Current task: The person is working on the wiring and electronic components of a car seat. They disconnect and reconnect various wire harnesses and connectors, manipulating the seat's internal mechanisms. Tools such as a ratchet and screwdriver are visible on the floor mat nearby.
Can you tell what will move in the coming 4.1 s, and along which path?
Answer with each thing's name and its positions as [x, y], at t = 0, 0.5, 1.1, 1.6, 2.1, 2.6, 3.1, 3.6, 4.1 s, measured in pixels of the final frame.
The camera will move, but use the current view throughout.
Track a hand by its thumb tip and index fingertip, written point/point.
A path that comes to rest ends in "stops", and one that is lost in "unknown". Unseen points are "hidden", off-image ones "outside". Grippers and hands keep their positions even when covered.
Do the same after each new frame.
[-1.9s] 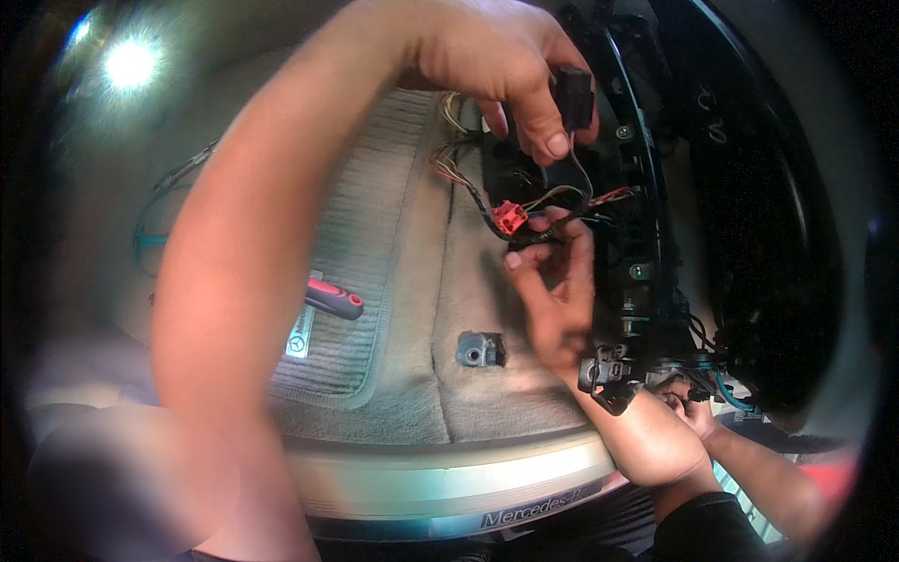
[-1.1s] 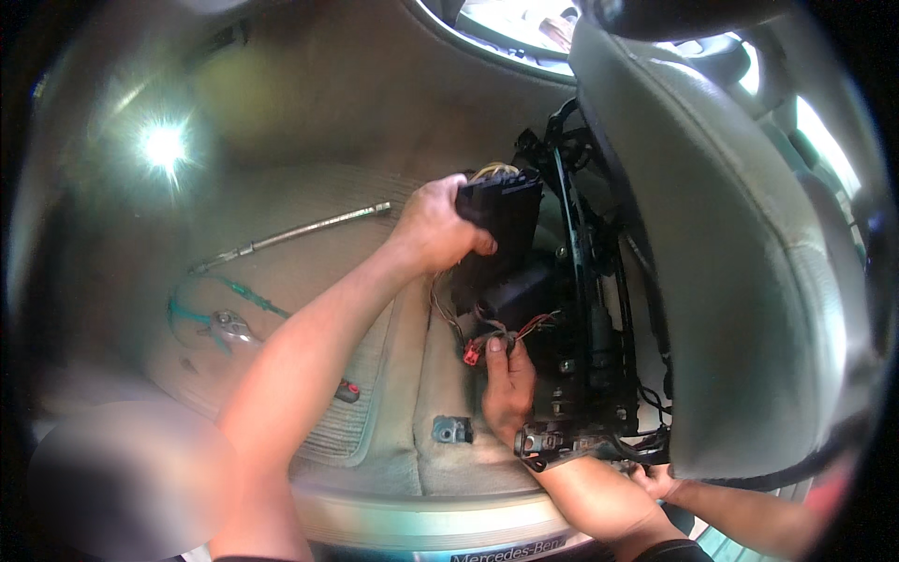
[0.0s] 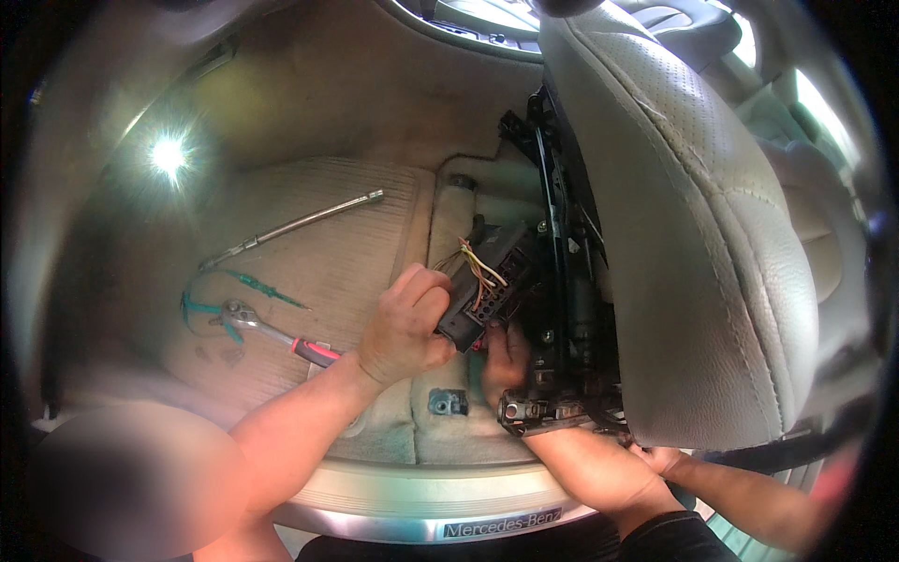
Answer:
black seat control module: [487, 284] [487, 282] [461, 245] [447, 261] [458, 280] [456, 277] [468, 280] [467, 296] [470, 306]
wire harness with red and black connectors: [480, 341] [479, 339] [483, 329] [484, 321] [491, 321] [499, 313] stops
left hand: [448, 334]/[444, 307] [453, 326]/[443, 298] [455, 269]/[437, 258] [415, 197]/[411, 195] [435, 261]/[420, 252] [428, 272]/[415, 276] [437, 282]/[428, 278] [440, 311]/[439, 291] [451, 323]/[450, 298]
right hand: [498, 324]/[489, 317] [498, 323]/[493, 309] [482, 320]/[494, 307] [460, 325]/[482, 305] [458, 331]/[488, 293] [461, 324]/[477, 299] [471, 332]/[481, 308] [449, 326]/[482, 302] [459, 337]/[486, 314]

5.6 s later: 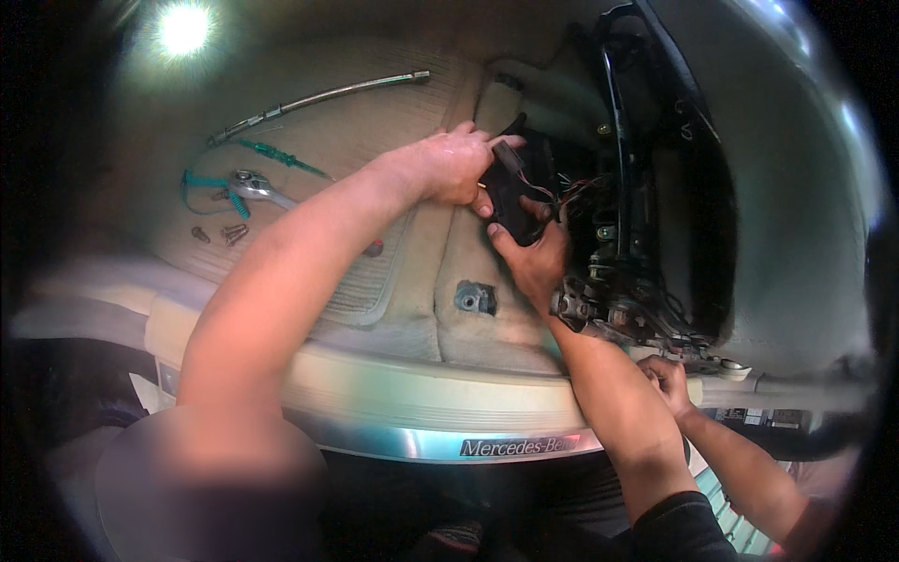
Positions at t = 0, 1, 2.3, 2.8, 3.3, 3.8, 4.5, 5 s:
black seat control module: [513, 197] [506, 188] [506, 183] [490, 166] [501, 168] [474, 150] [512, 173] [506, 186]
teal test probe with coiled lead: [278, 155] [278, 155] [278, 155] [278, 155] [293, 164] [357, 101] [322, 155] [324, 173]
wire harness with red and black connectors: [556, 200] [556, 200] [556, 200] [530, 211] [529, 215] [573, 201] stops
left hand: [479, 210]/[499, 161] [466, 190]/[466, 164] [436, 181]/[435, 142] [269, 114]/[272, 98] [276, 161]/[293, 143] [373, 112]/[382, 96] [463, 182]/[447, 176] [458, 190]/[450, 182]
right hand: [488, 232]/[516, 208] [483, 230]/[515, 199] [477, 228]/[511, 190] [495, 218]/[516, 188] [487, 223]/[520, 188] [421, 223]/[503, 154] [493, 212]/[530, 161] [486, 229]/[523, 175]

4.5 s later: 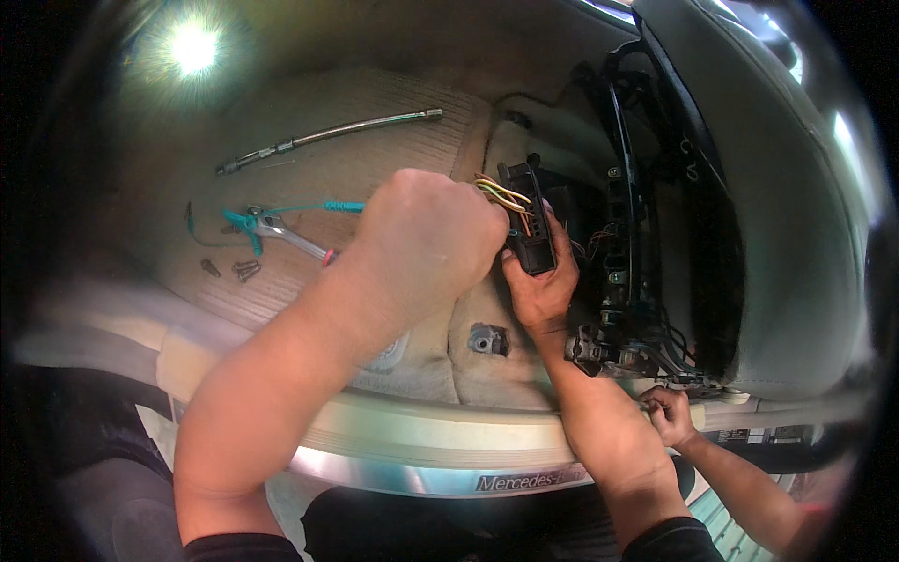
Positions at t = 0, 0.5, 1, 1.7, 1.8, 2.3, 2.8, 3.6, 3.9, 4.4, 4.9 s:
black seat control module: [528, 218] [522, 230] [525, 232] [522, 234] [525, 238] [539, 233] [521, 233] [534, 232] [525, 233] stops
teal test probe with coiled lead: [354, 207] [360, 226] [369, 201] [345, 194] [337, 188] [373, 202] [371, 244] [358, 232] [370, 237] [374, 287] [352, 269]
left hand: [486, 231]/[468, 223] [480, 239]/[471, 230] [478, 238]/[473, 228] [480, 220]/[467, 220] [477, 218]/[463, 216] [482, 241]/[471, 236] [479, 253]/[468, 244] [472, 260]/[466, 256] [476, 259]/[467, 256] [477, 272]/[471, 264] [480, 275]/[471, 271]
right hand: [508, 254]/[544, 204] [499, 271]/[537, 218] [501, 276]/[538, 222] [501, 277]/[538, 227] [503, 280]/[539, 230] [507, 283]/[542, 235] [500, 280]/[533, 230] [510, 277]/[543, 224] stops

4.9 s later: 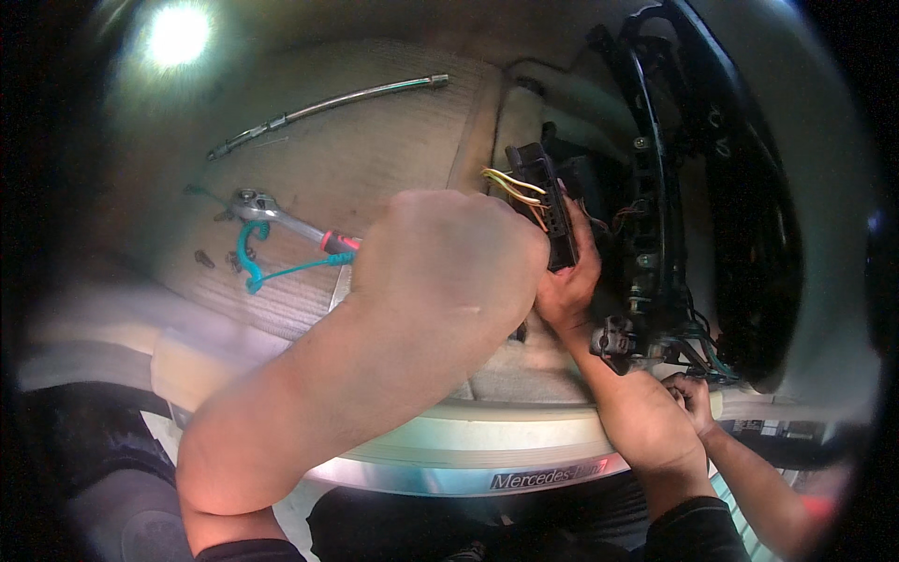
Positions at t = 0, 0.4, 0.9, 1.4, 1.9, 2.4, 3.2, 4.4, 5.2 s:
black seat control module: [544, 204] [542, 203] [536, 201] [553, 209] [548, 208] [538, 205] [522, 200] [504, 184] [508, 171]
teal test probe with coiled lead: [344, 259] [360, 285] [389, 295] [320, 195] [367, 208] [384, 272] [370, 144] [317, 176] [317, 176]
left hand: [496, 256]/[486, 251] [500, 265]/[489, 260] [506, 277]/[492, 260] [475, 200]/[470, 191] [489, 221]/[471, 219] [498, 241]/[484, 224] [344, 154]/[357, 134] [484, 237]/[493, 136] [487, 220]/[513, 124]
right hand: [524, 249]/[558, 195] [520, 247]/[558, 193] [509, 246]/[552, 192] [531, 253]/[563, 197] [527, 256]/[562, 202] [518, 250]/[557, 197] [501, 242]/[538, 189] [498, 231]/[527, 181] [495, 232]/[527, 178]

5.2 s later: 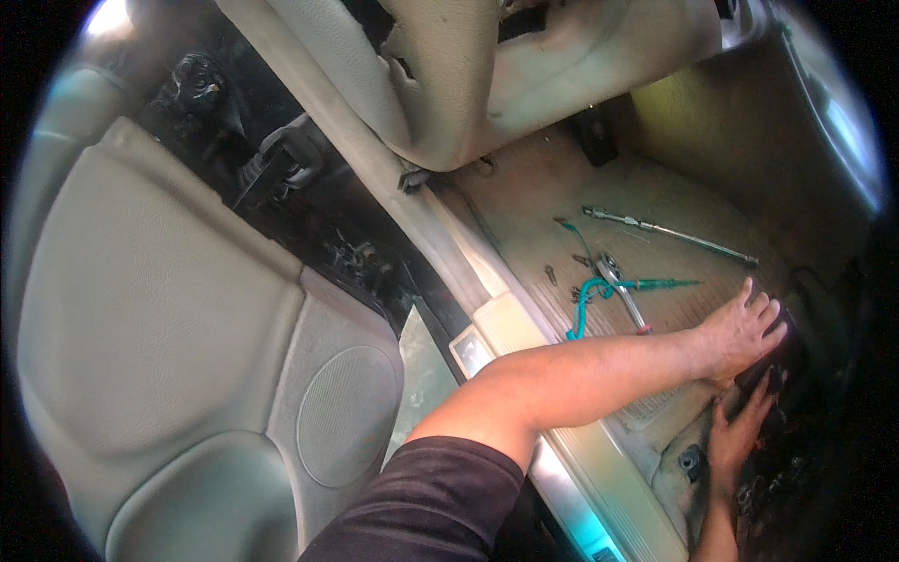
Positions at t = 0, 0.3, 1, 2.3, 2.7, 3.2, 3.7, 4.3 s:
black seat control module: [763, 358] [754, 357] [765, 356] [782, 341] [774, 339] [775, 338] [783, 336] [785, 339]
wire harness with red and black connectors: [797, 419] [797, 419] [797, 419] [797, 419] [778, 442] [783, 429] stops
left hand: [732, 386]/[782, 324] [722, 388]/[768, 322] [721, 362]/[741, 315] [739, 354]/[771, 329] [722, 345]/[760, 322] [725, 347]/[764, 325] [744, 353]/[794, 356] [739, 349]/[790, 350]
right hand: [729, 400]/[770, 371] [718, 407]/[763, 371] [718, 406]/[761, 381] [698, 412]/[725, 372] [712, 430]/[744, 405] [744, 422]/[782, 392] [735, 412]/[765, 387] [741, 430]/[771, 402]

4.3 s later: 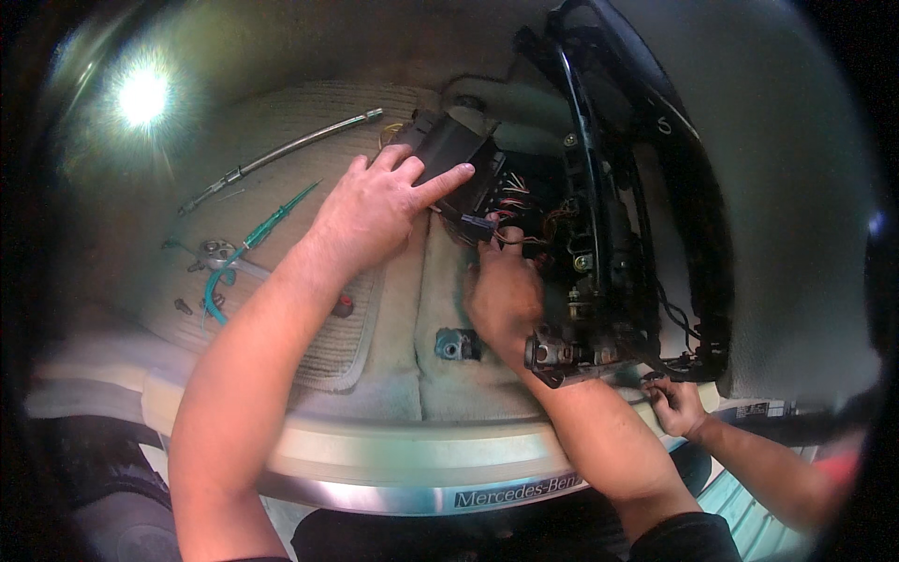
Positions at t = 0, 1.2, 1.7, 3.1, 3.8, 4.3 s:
wire harness with red and black connectors: [528, 244] [508, 265] [536, 240] [542, 226] [508, 277] [502, 267]
right hand: [483, 268]/[496, 219] [433, 312]/[437, 289] [477, 283]/[492, 240] [488, 266]/[503, 236] [498, 356]/[493, 338] [489, 409]/[464, 402]

